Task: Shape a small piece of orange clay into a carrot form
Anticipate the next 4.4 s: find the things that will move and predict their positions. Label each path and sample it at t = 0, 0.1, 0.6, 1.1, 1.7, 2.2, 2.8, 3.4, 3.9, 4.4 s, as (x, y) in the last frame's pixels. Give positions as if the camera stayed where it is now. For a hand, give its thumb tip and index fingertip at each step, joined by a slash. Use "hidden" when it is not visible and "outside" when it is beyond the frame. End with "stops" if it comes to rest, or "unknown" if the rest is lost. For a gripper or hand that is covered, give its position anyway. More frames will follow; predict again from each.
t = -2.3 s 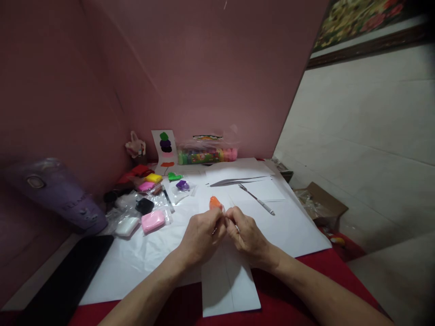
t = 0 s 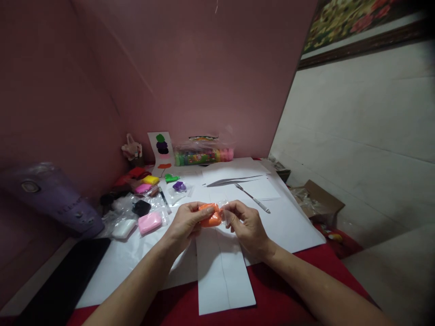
orange clay block in clear plastic bag: (210, 215) (209, 214) (208, 219) (208, 215) (206, 212) (207, 212) (201, 207) (210, 211) (218, 223) (217, 221)
left hand: (215, 206)/(210, 213) (213, 206)/(208, 214) (214, 211)/(208, 219) (218, 208)/(211, 211) (212, 202)/(208, 208) (213, 203)/(209, 208) (205, 197)/(204, 202) (215, 208)/(209, 212) (218, 210)/(216, 211) (218, 211)/(214, 215)
right hand: (225, 212)/(222, 215) (224, 213)/(219, 212) (223, 217)/(219, 219) (222, 214)/(221, 219) (222, 211)/(219, 209) (222, 213)/(218, 212) (228, 199)/(226, 203) (225, 202)/(227, 207) (227, 208)/(230, 216) (223, 211)/(224, 214)

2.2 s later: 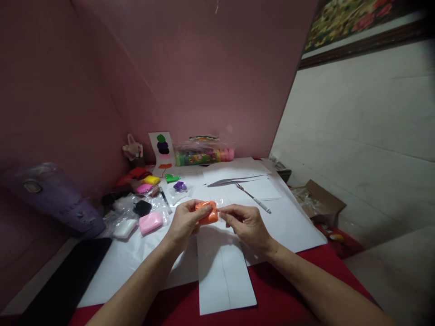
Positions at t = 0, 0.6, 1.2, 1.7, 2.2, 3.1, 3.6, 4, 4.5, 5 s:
orange clay block in clear plastic bag: (207, 212) (201, 207) (211, 211) (218, 223) (217, 222) (218, 224) (215, 224) (217, 226) (216, 229) (219, 223)
left hand: (213, 203)/(209, 208) (206, 197)/(204, 202) (215, 208)/(210, 212) (218, 211)/(216, 211) (219, 211)/(214, 215) (219, 214)/(216, 217) (218, 212)/(213, 218) (219, 215)/(216, 219) (217, 218)/(218, 223) (215, 211)/(212, 215)
right hand: (223, 213)/(219, 212) (229, 199)/(227, 204) (226, 203)/(227, 208) (228, 208)/(231, 216) (224, 211)/(224, 214) (224, 213)/(226, 219) (222, 215)/(224, 218) (223, 215)/(226, 219) (223, 218)/(226, 224) (226, 212)/(230, 217)

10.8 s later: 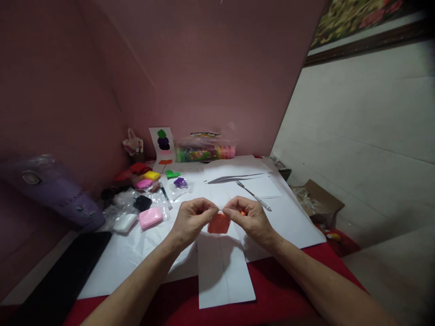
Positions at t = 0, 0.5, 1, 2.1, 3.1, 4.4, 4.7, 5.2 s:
orange clay block in clear plastic bag: (219, 223) (220, 217) (218, 215) (217, 221) (219, 222) (221, 218) (219, 215) (166, 184)
left hand: (220, 209)/(217, 214) (214, 202)/(210, 209) (216, 202)/(211, 209) (221, 207)/(214, 213) (223, 211)/(218, 215) (217, 207)/(214, 211) (213, 203)/(210, 206) (161, 176)/(156, 180)
right hand: (224, 210)/(226, 214) (226, 204)/(228, 209) (225, 205)/(227, 209) (223, 208)/(224, 212) (224, 209)/(226, 214) (229, 206)/(232, 213) (229, 202)/(234, 210) (229, 199)/(226, 199)

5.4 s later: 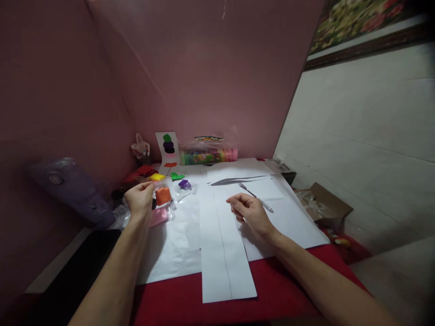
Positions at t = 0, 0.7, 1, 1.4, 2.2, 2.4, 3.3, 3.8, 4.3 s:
orange clay block in clear plastic bag: (169, 187) (161, 198) stops
right hand: (230, 198)/(229, 204) (224, 212)/(223, 212) (224, 218)/(219, 209) (220, 219)/(221, 212) (222, 215)/(222, 214) (222, 216)/(220, 215) (221, 218)/(221, 215) (224, 214)/(223, 215) (225, 209)/(222, 209)

